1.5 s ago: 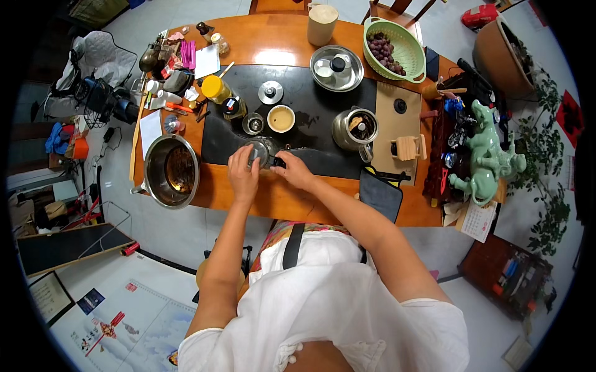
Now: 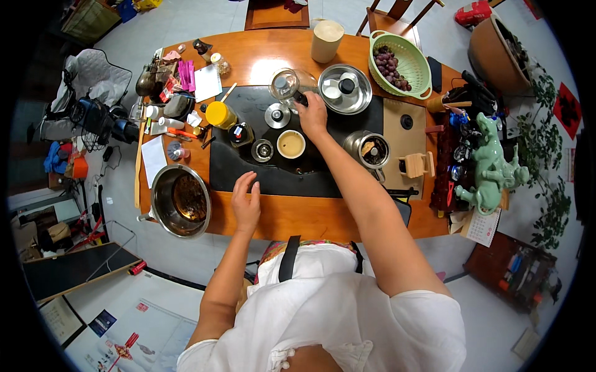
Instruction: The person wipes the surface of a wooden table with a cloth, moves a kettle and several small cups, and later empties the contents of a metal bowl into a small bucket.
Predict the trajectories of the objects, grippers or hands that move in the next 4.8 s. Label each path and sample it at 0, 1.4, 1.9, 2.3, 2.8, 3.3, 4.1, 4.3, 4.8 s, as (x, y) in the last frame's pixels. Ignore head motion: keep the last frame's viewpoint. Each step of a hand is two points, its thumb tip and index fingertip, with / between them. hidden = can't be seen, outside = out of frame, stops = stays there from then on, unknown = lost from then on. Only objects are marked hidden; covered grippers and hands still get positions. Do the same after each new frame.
metal kettle lid: (277, 115) (265, 154) (272, 169) (281, 166) (282, 163) (274, 155) (276, 162) (279, 170) (372, 148)
small white cup: (291, 144) (290, 143) (294, 148) (289, 158) (291, 155) (300, 143) stops
left hand: (256, 181)/(254, 172) (257, 151)/(262, 146) (264, 166)/(266, 161) (276, 160)/(276, 158) (272, 158)/(275, 157) (268, 153)/(269, 154) (277, 164)/(273, 156) (279, 174)/(278, 166) (370, 151)/(370, 143)
right hand: (295, 101)/(303, 93) (298, 144)/(303, 138) (305, 144)/(305, 142) (303, 150)/(307, 149) (307, 146)/(308, 142) (313, 140)/(312, 141) (305, 147)/(310, 140) (316, 175)/(319, 167) (351, 202)/(349, 198)

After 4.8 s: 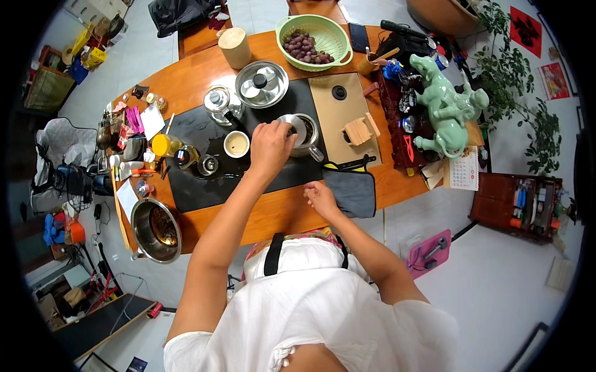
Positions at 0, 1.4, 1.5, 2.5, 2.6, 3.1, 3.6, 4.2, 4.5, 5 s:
metal kettle lid: (293, 129) (297, 129) (296, 129) (379, 153) (386, 157) (343, 183) (348, 168) (380, 189) (389, 198) (390, 190)
glass and steel kettle: (302, 136) (297, 136) (296, 135) (361, 155) (366, 157) (321, 179) (323, 171) (366, 185) (376, 194) (378, 186)
gray cloth: (351, 191) (351, 191) (351, 191) (349, 195) (339, 192) (284, 178) (304, 205) (323, 104) (331, 107) (332, 134)
left hand: (293, 132)/(289, 126) (289, 150)/(279, 135) (280, 161)/(270, 148) (332, 187)/(335, 182) (326, 183)/(328, 181) (280, 149)/(300, 135) (287, 168)/(307, 162) (319, 96)/(314, 87) (322, 122)/(324, 104) (321, 148)/(318, 127)
right hand: (306, 188)/(304, 186) (305, 145)/(308, 155) (306, 144)/(309, 155) (390, 178)/(386, 188) (396, 182)/(391, 193) (365, 200)/(364, 212) (366, 188)/(363, 201) (384, 213)/(382, 223) (387, 224)/(382, 231) (385, 217)/(382, 224)

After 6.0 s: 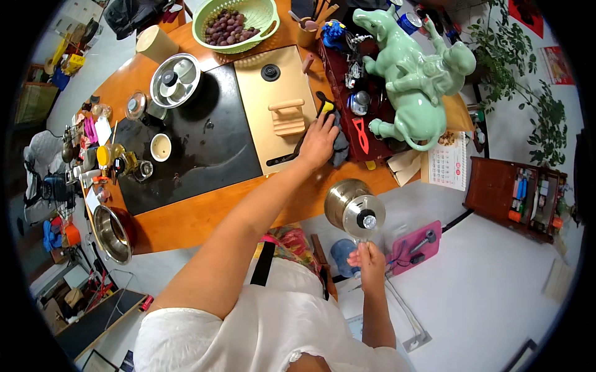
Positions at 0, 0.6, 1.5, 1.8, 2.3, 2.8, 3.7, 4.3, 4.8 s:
metal kettle lid: (364, 217) (325, 200) (246, 56) (257, 50) (270, 53) (274, 55) (269, 52) stops
glass and steel kettle: (352, 206) (315, 192) (242, 70) (258, 66) (268, 66) stops
gray cloth: (336, 142) (248, 163) (230, 170) (231, 171) (231, 171) (230, 173) (234, 175) (236, 201) (236, 200)
left hand: (326, 138)/(330, 129) (239, 169)/(241, 158) (225, 179)/(223, 167) (222, 177)/(224, 165) (221, 178)/(224, 166) (220, 178)/(223, 167) (229, 186)/(227, 170) (221, 212)/(222, 199) (225, 213)/(223, 199)
right hand: (360, 241)/(354, 246) (335, 227)/(333, 237) (289, 79)/(296, 97) (293, 65)/(303, 79) (298, 68)/(305, 80) (300, 65)/(305, 74) (240, 195)/(241, 174) (320, 164)/(324, 147) (326, 163)/(327, 141)

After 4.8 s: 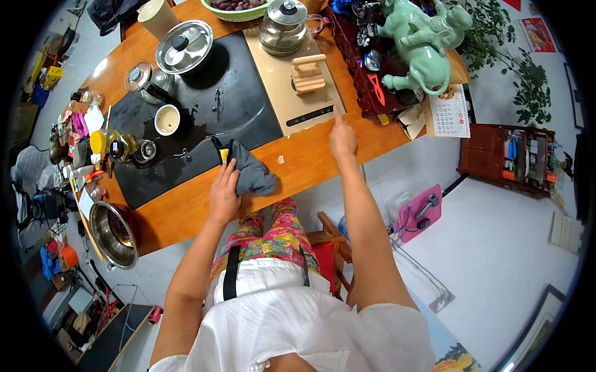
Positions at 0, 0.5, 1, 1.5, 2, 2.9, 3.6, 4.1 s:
small white cup: (167, 120) (167, 120) (167, 120) (167, 120) (167, 120) (169, 121) (197, 104) (220, 85)
gray cloth: (250, 171) (250, 171) (250, 171) (316, 152) (270, 181) (229, 117) (264, 154) (246, 135)
left hand: (239, 188)/(237, 171) (236, 188)/(237, 170) (235, 187)/(237, 169) (275, 190)/(273, 163) (204, 205)/(199, 196) (187, 127)/(160, 104) (211, 112)/(193, 84) (239, 96)/(217, 66)
right hand: (337, 124)/(335, 103) (307, 135)/(296, 118) (283, 146)/(286, 123) (325, 159)/(322, 136) (254, 205)/(251, 179) (215, 133)/(212, 118) (256, 172)/(247, 156) (219, 154)/(215, 136)

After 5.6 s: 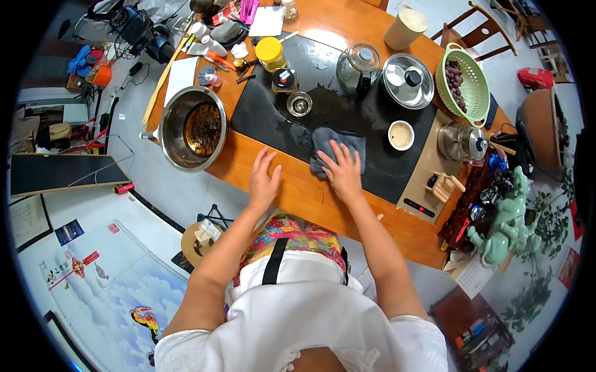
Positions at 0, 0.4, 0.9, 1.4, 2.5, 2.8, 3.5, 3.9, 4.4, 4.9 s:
gray cloth: (338, 153) (333, 178) (322, 160) (362, 193) stops
small clear glass: (299, 104) (299, 104) (306, 110) (312, 118) (203, 129) (202, 128) (306, 113) (320, 76) (320, 67) (321, 66)
left hand: (279, 163)/(275, 149) (300, 119)/(308, 90) (303, 118)/(321, 92) (309, 127)/(321, 100) (198, 140)/(185, 113) (190, 145)/(183, 130) (213, 142)/(211, 126) (232, 148)/(232, 133) (251, 118)/(248, 98) (276, 65)/(273, 33)
right hand: (324, 166)/(321, 150) (310, 191)/(312, 175) (302, 170)/(305, 153) (349, 185)/(363, 178) (207, 141)/(207, 110) (211, 124)/(204, 105) (295, 121)/(320, 100) (310, 82)/(336, 69) (315, 76)/(340, 58) (291, 97)/(288, 68)

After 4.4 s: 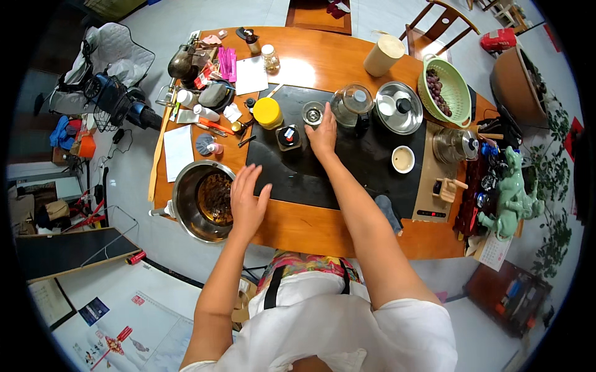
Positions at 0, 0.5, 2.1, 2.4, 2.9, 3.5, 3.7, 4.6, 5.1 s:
small white cup: (402, 159) (402, 159) (402, 159) (402, 159) (402, 159) (378, 167) (347, 177) (291, 189) (254, 196)
jar with yellow lid: (268, 113) (270, 114) (289, 111) stops
thin pale stick: (275, 91) (275, 91) (275, 67) (218, 144) (217, 198) (215, 197) (211, 201) (205, 210) hidden
left hand: (267, 184)/(259, 166) (273, 124)/(263, 92) (262, 71)/(257, 72) (222, 144)/(218, 143) (222, 194)/(217, 184) (209, 198)/(203, 191) (199, 202)/(194, 195) (200, 215)/(196, 209) (210, 183)/(206, 172)
right hand: (309, 123)/(328, 101) (295, 152)/(286, 126) (340, 187)/(348, 167) (355, 187)/(365, 169) (389, 169)/(420, 158) (369, 173)/(387, 147) (345, 185)/(354, 153) (216, 207)/(201, 193) (265, 205)/(252, 168)

